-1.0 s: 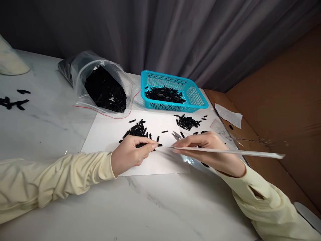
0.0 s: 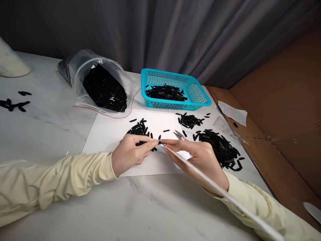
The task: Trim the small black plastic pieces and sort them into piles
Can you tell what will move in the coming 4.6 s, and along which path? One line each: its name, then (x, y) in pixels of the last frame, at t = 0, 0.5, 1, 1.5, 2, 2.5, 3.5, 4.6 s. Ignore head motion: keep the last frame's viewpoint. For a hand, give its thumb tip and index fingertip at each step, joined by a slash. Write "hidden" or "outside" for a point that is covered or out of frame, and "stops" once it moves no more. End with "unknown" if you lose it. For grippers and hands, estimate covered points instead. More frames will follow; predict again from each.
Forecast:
long white craft knife: (218, 188) (181, 192) (231, 165) (223, 143) (229, 171) (189, 191) (214, 134) (225, 145)
right hand: (170, 149)/(169, 159) (168, 152)/(162, 157) (172, 139)/(178, 148) (168, 142)/(180, 149) (168, 146)/(171, 154) (169, 150)/(163, 154) (168, 143)/(178, 148) (168, 141)/(180, 150)

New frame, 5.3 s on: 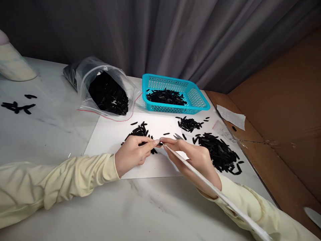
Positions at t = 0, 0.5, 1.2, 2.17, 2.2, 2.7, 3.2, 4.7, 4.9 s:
long white craft knife: (216, 190) (178, 166) stops
small black plastic piece: (160, 143) (159, 144) (159, 149) (158, 153) (158, 153) (167, 145) hidden hidden hidden
handful of black plastic pieces: (142, 144) (141, 142) (142, 146) (143, 147) (143, 147) (143, 153) (141, 149) (150, 165) (148, 164)
left hand: (160, 140)/(159, 149) (158, 137)/(159, 149) (158, 141)/(156, 157) (159, 143)/(153, 159) (160, 142)/(152, 158) (154, 134)/(144, 155) (151, 127)/(147, 153) (161, 153)/(150, 170) (160, 152)/(150, 169)
right hand: (171, 148)/(163, 145) (171, 144)/(165, 137) (166, 153)/(158, 151) (161, 160)/(159, 151) (161, 160)/(159, 150) (168, 149)/(162, 142) unknown

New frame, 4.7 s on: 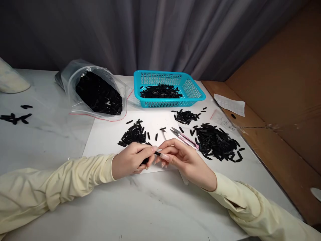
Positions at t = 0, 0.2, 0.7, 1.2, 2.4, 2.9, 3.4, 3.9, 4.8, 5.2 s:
small black plastic piece: hidden hidden hidden hidden hidden hidden hidden hidden (162, 145) (158, 151)
handful of black plastic pieces: (145, 161) (144, 159) (144, 159) (145, 162) (140, 155) (140, 156) (136, 150) (137, 151) (143, 157) (143, 159)
left hand: (156, 148)/(146, 165) (155, 147)/(146, 164) (155, 146)/(147, 164) (157, 148)/(148, 167) (158, 150)/(147, 166) (158, 150)/(147, 167) (148, 123)/(142, 151) (143, 118)/(140, 153) (162, 139)/(143, 160) (158, 144)/(143, 163)
right hand: (163, 154)/(160, 151) (163, 153)/(161, 153) (162, 154)/(158, 156) (162, 155)/(157, 159) (161, 160)/(159, 154) (163, 161)/(159, 157) (166, 98)/(162, 93) (143, 140)/(134, 138) (163, 149)/(155, 144) (160, 147)/(160, 148)

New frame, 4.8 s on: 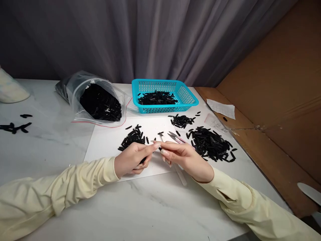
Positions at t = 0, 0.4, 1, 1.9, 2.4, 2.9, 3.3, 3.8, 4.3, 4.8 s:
small black plastic piece: (160, 149) (156, 154) (154, 152) (155, 153) (161, 134) hidden hidden hidden hidden hidden
handful of black plastic pieces: (143, 161) (143, 162) (141, 160) (142, 161) (139, 158) (137, 154) (136, 158) (141, 165) (141, 162) (143, 161)
left hand: (160, 143)/(143, 163) (156, 148)/(143, 166) (152, 146)/(142, 166) (152, 147)/(146, 160) (150, 140)/(145, 158) (146, 127)/(145, 153) (145, 126)/(145, 160) (159, 144)/(148, 164) (155, 147)/(146, 164) (154, 148)/(146, 165)
right hand: (161, 152)/(154, 148) (159, 151)/(158, 151) (158, 153)/(158, 163) (161, 156)/(153, 154) (169, 135)/(162, 132) (146, 143)/(144, 142) (143, 153)/(146, 150) (159, 148)/(163, 154) (163, 150)/(157, 155) (160, 156)/(155, 158)

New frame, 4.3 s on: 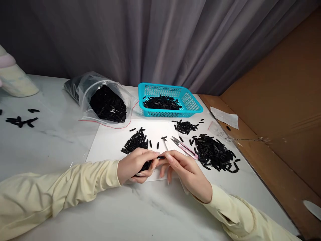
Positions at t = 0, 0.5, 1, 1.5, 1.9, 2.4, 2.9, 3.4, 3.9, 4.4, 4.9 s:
long white craft knife: (175, 167) (175, 167) (175, 167) (175, 167) (175, 167) (175, 167) (175, 167) (172, 167) (221, 142) (210, 159) (227, 184)
left hand: (160, 152)/(151, 168) (158, 152)/(150, 169) (158, 151)/(152, 168) (160, 154)/(158, 165) (158, 150)/(158, 164) (158, 150)/(158, 164) (159, 151)/(154, 167) (159, 151)/(150, 165) (159, 155)/(149, 172) (157, 157)/(147, 173) (155, 156)/(146, 172)
right hand: (168, 155)/(161, 160) (165, 161)/(159, 162) (166, 165)/(158, 159) (165, 160)/(163, 159) (167, 158)/(162, 161) (167, 159)/(162, 162) (168, 160)/(164, 164) (174, 152)/(170, 150) (183, 149)/(181, 157) (175, 162)/(172, 164) (170, 166)/(167, 168)

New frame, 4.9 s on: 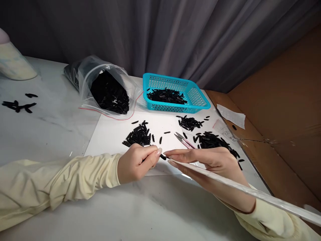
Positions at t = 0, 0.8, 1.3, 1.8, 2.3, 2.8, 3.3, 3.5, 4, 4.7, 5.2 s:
long white craft knife: (241, 188) (192, 197) (197, 192) (178, 160) stops
small black plastic piece: (163, 157) (161, 152) (160, 144) hidden hidden hidden hidden hidden hidden hidden hidden
small black plastic piece: hidden hidden hidden hidden hidden hidden (166, 170) (173, 164) (172, 160) (171, 158) (172, 156)
handful of black plastic pieces: hidden hidden (150, 153) (153, 148) (156, 142) (154, 158) (152, 157) (147, 160) (149, 164) (145, 161) (146, 160)
left hand: (159, 151)/(149, 167) (158, 145)/(149, 164) (157, 138)/(153, 154) unknown
right hand: (175, 163)/(172, 165) (173, 166)/(164, 164) (172, 150)/(166, 148) (182, 144)/(171, 136) (166, 148)/(173, 139) (172, 170)/(174, 175) (170, 170)/(168, 175) (173, 166)/(174, 169) (172, 161)/(175, 166) (173, 162)/(170, 159) (178, 159)/(170, 155)

